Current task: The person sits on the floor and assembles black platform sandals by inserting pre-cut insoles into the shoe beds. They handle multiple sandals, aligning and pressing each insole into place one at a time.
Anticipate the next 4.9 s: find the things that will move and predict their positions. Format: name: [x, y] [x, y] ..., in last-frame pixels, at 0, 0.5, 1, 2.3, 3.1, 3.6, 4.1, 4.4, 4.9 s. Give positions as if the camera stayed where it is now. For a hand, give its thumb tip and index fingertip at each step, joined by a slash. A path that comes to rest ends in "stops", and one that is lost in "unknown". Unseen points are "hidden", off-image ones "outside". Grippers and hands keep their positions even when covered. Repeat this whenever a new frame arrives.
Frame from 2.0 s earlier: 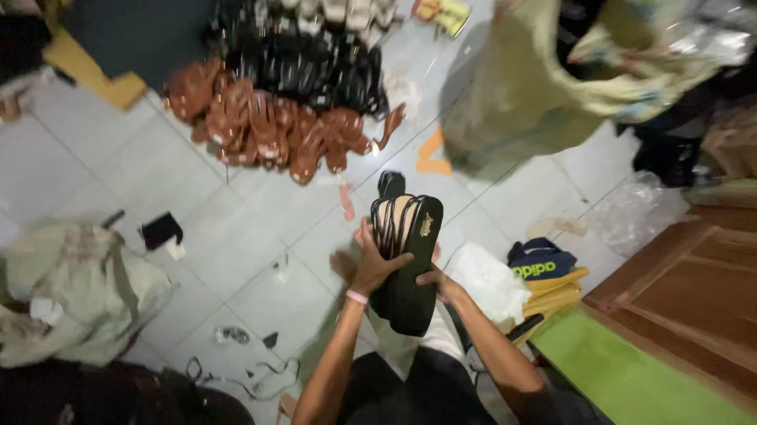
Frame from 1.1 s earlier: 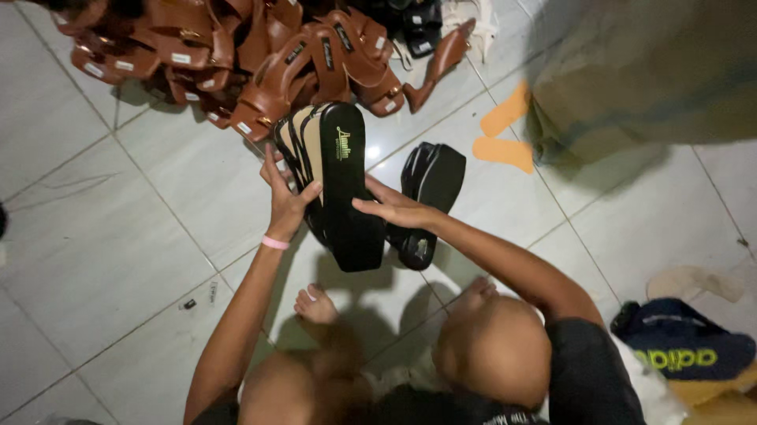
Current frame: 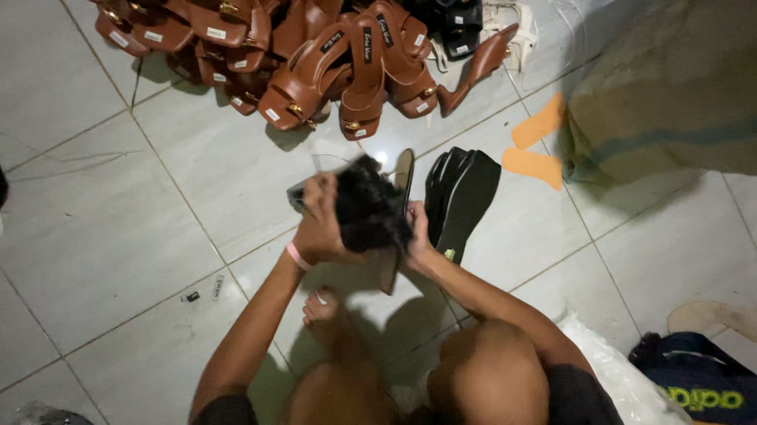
thin marking pen: hidden [374, 308] hidden hidden [423, 280] [389, 280] [380, 287] [375, 292] hidden
stack of black insoles: [361, 213] [339, 275] [332, 310] [332, 310] [338, 283] [347, 281] [351, 281] [347, 279] [363, 270]
stack of black insoles with green logos: hidden hidden hidden hidden hidden [292, 281] [271, 296] [258, 306] [245, 298]
left hand: [372, 255]/[332, 166] [355, 320]/[379, 302] [225, 367]/[224, 347] [394, 361]/[398, 354] [369, 303]/[312, 282] [337, 299]/[278, 287] [338, 311]/[325, 295] [268, 297]/[235, 294] [287, 294]/[265, 288]
right hand: [406, 189]/[384, 194] [362, 235]/[347, 258] [441, 271]/[429, 252] [402, 336]/[385, 339] [422, 294]/[416, 285] [365, 322]/[381, 279] [352, 361]/[361, 317] [354, 314]/[383, 270] [368, 307]/[395, 269]

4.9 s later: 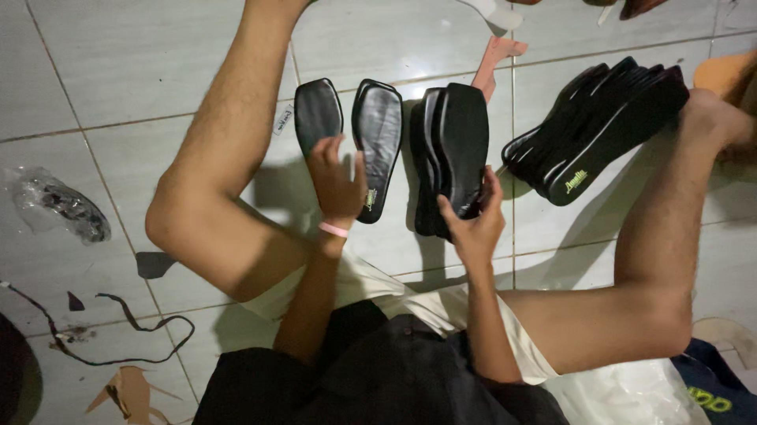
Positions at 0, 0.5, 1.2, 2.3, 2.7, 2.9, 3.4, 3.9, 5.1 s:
thin marking pen: hidden hidden hidden [485, 173] hidden hidden hidden hidden [468, 171]
stack of black insoles: [455, 156] [430, 153] [443, 158] [433, 153] [459, 158] [456, 157] [445, 151] [431, 159] [432, 151]
stack of black insoles with green logos: [319, 128] [316, 144] stops
left hand: [361, 147]/[341, 128] [391, 186]/[379, 153] [401, 179]/[384, 146] [378, 164]/[337, 130] [380, 164]/[347, 137] [387, 173]/[363, 150] [341, 159]/[321, 141] [347, 162]/[326, 146] [344, 167]/[279, 123]
right hand: [440, 199]/[488, 169] [396, 217]/[450, 174] [415, 211]/[468, 173] [404, 194]/[471, 161] [437, 190]/[482, 165] [423, 196]/[474, 168] [416, 185]/[475, 154] [373, 221]/[413, 167] [415, 189]/[462, 156]

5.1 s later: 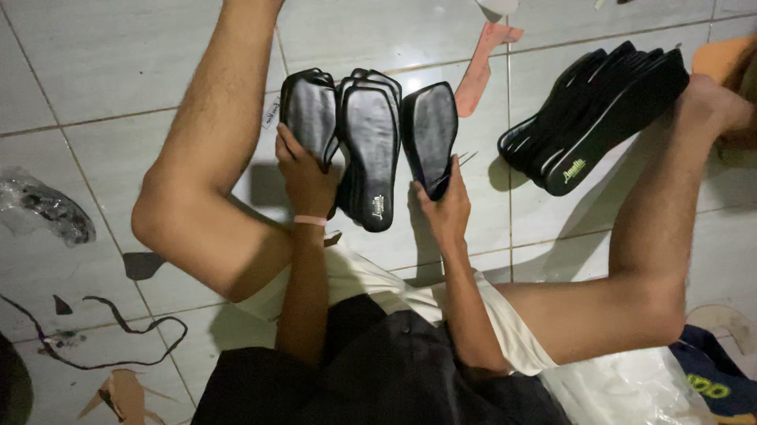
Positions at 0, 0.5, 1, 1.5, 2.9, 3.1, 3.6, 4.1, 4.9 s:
pink paper template: [478, 67] [478, 67] [478, 67] [478, 67] [499, 125] [442, 140] [474, 148] stops
stack of black insoles: [429, 139] [432, 144] [459, 155] [444, 155] [385, 146] [385, 135] [406, 144] [433, 168] [430, 204]
stack of black insoles with green logos: [309, 130] [309, 131] [309, 131] [303, 140] [323, 123] [327, 135] stops
left hand: [339, 157]/[270, 111] [331, 142]/[270, 117] [316, 144]/[281, 128] [362, 175]/[342, 159] [336, 132]/[303, 120] [398, 165]/[362, 134] [438, 172]/[368, 129] [378, 152]/[363, 127] [455, 240]/[428, 148]
right hand: [412, 179]/[460, 144] [400, 188]/[462, 149] [432, 180]/[471, 157] [412, 196]/[454, 165] [466, 143]/[482, 118] [426, 172]/[428, 161] [433, 189]/[484, 164] [417, 211]/[467, 171] [411, 213]/[439, 182]

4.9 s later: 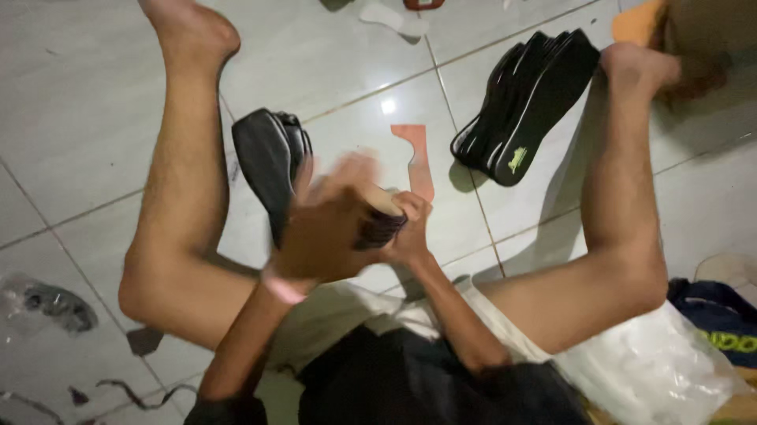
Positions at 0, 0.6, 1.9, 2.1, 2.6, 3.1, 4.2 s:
pink paper template: [419, 162] [419, 162] [446, 199] [402, 200] stops
stack of black insoles: [378, 218] [378, 170] [383, 176] stops
left hand: [393, 246]/[352, 171] [386, 218]/[363, 192] [392, 258]/[381, 205] [391, 261]/[385, 210] [393, 254]/[392, 212] [392, 258]/[392, 218] [392, 254]/[400, 217]
right hand: [375, 230]/[392, 196] [362, 194]/[385, 169] [437, 233]/[441, 219] [407, 236]/[414, 223] [404, 249]/[411, 215] [403, 250]/[408, 221] [405, 249]/[410, 225]

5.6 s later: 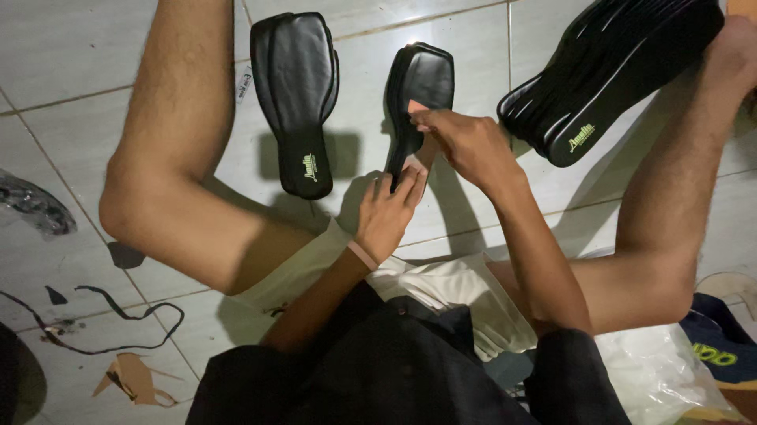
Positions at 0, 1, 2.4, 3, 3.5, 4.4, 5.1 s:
pink paper template: [425, 151] [380, 123] [426, 146] [426, 149] [431, 139] [421, 127] [420, 150]
thin marking pen: hidden [485, 137] hidden [467, 161] [432, 158] [490, 126] hidden
black insole with white logo: [419, 113] [419, 123] [385, 43] stops
black insole with white logo: hidden hidden [423, 118] [423, 118] [423, 118] [427, 117] [364, 48]
left hand: [401, 205]/[421, 169] [387, 165]/[363, 146] [407, 211]/[422, 160] [410, 215]/[424, 170] [409, 213]/[422, 173] [403, 173]/[394, 146] [403, 188]/[386, 164]
right hand: [437, 133]/[423, 120] [525, 148]/[509, 142] [423, 194]/[443, 144] [482, 158]/[471, 158] [438, 162]/[434, 153] [528, 131]/[510, 126] [443, 172]/[459, 146]

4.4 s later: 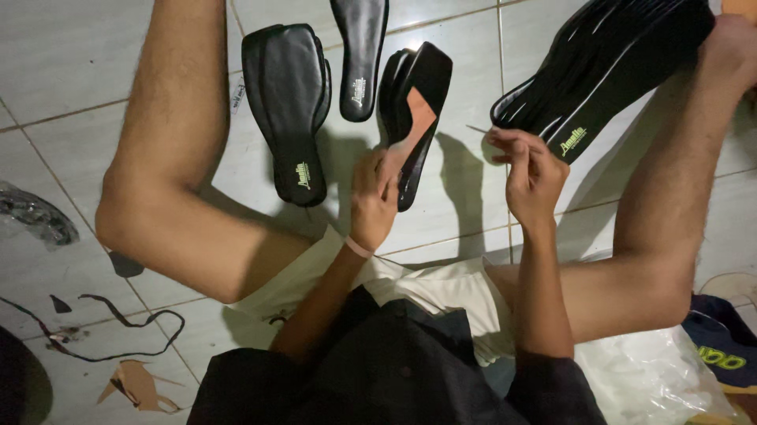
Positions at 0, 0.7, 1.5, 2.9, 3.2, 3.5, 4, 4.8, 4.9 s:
pink paper template: [413, 132] [414, 155] [414, 152] [417, 153] [417, 154] [420, 150] [420, 147] [416, 158] [416, 159]
thin marking pen: [480, 131] hidden hidden [456, 143] [441, 140] [421, 159] hidden hidden hidden
black insole with white logo: [419, 123] [354, 57] stops
left hand: [397, 178]/[387, 152] [398, 193]/[380, 170] [401, 218]/[414, 163] [399, 212]/[413, 178] [398, 214]/[411, 179] [400, 212]/[411, 179] [401, 211]/[411, 180] [401, 212]/[411, 180] [408, 213]/[410, 179]
right hand: [518, 136]/[500, 130] [437, 176]/[453, 150] [421, 184]/[433, 141] [474, 144]/[456, 140] [461, 150]/[447, 145] [431, 164]/[424, 157] [423, 166]/[417, 159] [425, 141]/[414, 133] [419, 136]/[408, 125]

